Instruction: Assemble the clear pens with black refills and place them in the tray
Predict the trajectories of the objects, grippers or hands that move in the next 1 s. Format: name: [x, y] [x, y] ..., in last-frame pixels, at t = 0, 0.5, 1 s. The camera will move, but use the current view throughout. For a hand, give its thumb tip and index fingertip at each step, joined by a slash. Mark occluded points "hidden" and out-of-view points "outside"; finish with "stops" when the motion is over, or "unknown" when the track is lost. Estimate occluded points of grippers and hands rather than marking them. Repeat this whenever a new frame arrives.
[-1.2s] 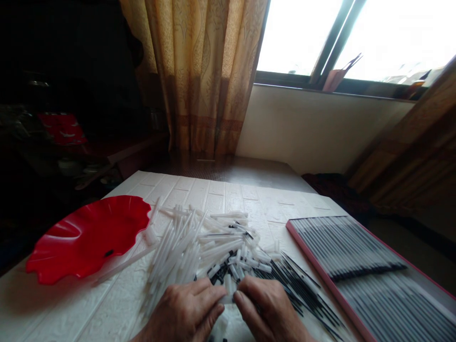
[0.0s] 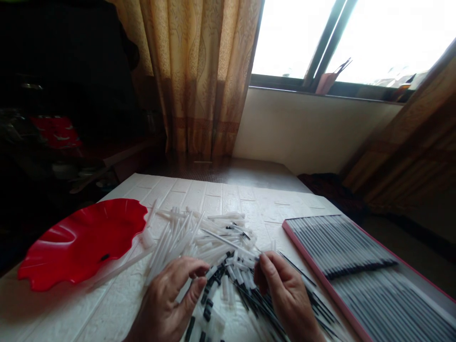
clear pen with black refill: [234, 245] [180, 272] [194, 260]
left hand: [202, 278]/[208, 269] [191, 251]/[195, 254] [198, 260]/[206, 256]
right hand: [258, 258]/[257, 285] [236, 279]/[226, 278] [219, 274]/[207, 266]

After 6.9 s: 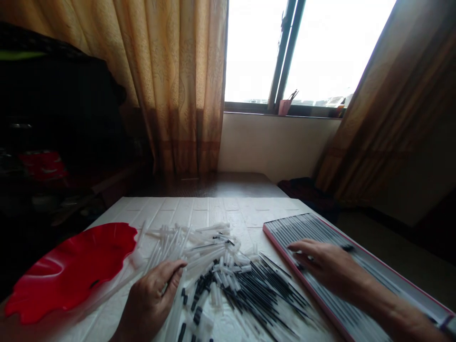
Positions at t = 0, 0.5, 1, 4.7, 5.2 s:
black ink refill: hidden hidden hidden [267, 266] [261, 274]
left hand: [182, 272]/[185, 265] [174, 264]/[180, 261] [180, 271]/[187, 267] unknown
right hand: [297, 253]/[286, 253] [208, 266]/[206, 271] [207, 254]/[205, 259] [261, 247]/[254, 242] unknown

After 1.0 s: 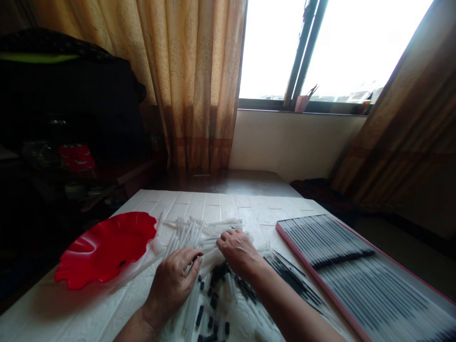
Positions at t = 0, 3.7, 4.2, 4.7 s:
black ink refill: hidden [283, 261] [278, 268] [271, 276]
right hand: [222, 246]/[220, 250] [277, 242]/[269, 237] unknown

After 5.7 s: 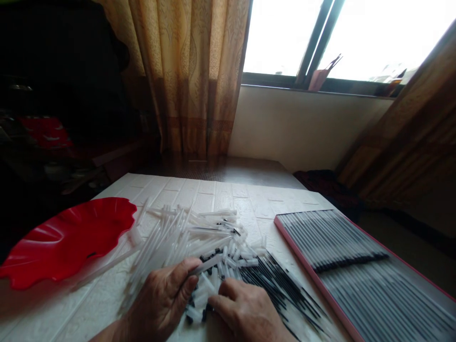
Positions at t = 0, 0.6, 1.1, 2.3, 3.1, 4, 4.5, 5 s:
clear pen barrel: [202, 267] [204, 275] [210, 280] [213, 281] [214, 286] [216, 290] [215, 286] [214, 285]
small black end plug: hidden [236, 268] [236, 275] [232, 275] [231, 284] stops
left hand: [193, 280]/[204, 268] [198, 284]/[207, 277] [200, 292]/[209, 283] [203, 291]/[212, 282] [203, 294]/[212, 286] [205, 298]/[214, 290] [203, 296]/[212, 286] [201, 294]/[214, 287]
right hand: [214, 304]/[214, 309] [242, 271]/[231, 266] [241, 272]/[235, 271] [240, 278]/[233, 277] [238, 281]/[232, 286] [235, 287]/[237, 301] [238, 286]/[234, 289] [236, 287]/[228, 283]

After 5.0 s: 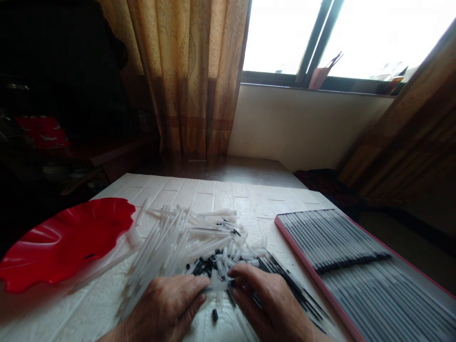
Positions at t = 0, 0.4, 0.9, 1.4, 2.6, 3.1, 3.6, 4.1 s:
clear pen barrel: [214, 287] [217, 295] [215, 292] [217, 295] [182, 266] [203, 304] [203, 303] [202, 300]
clear pen cap: hidden hidden hidden hidden hidden [237, 304] [238, 297] [245, 275]
left hand: [201, 296]/[214, 289] [205, 299]/[214, 294] [205, 300]/[214, 292] [205, 297]/[214, 286] [184, 257]/[194, 271] [210, 316]/[229, 313] [209, 315]/[226, 311] [210, 311]/[220, 314]
right hand: [236, 289]/[228, 284] [235, 288]/[245, 313] [239, 296]/[241, 303] [235, 287]/[252, 309] [257, 337]/outside [246, 315]/[240, 310] [240, 311]/[227, 295] [243, 269]/[245, 276]

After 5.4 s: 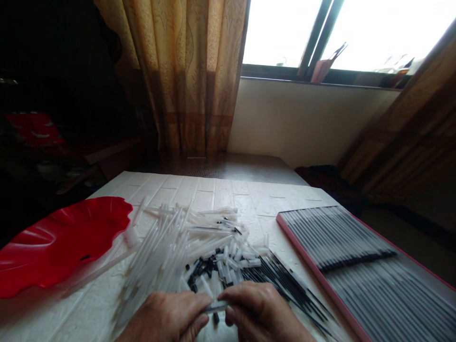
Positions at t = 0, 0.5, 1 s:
right hand: [220, 308]/[216, 328] [221, 315]/[215, 319] [220, 308]/[217, 321]

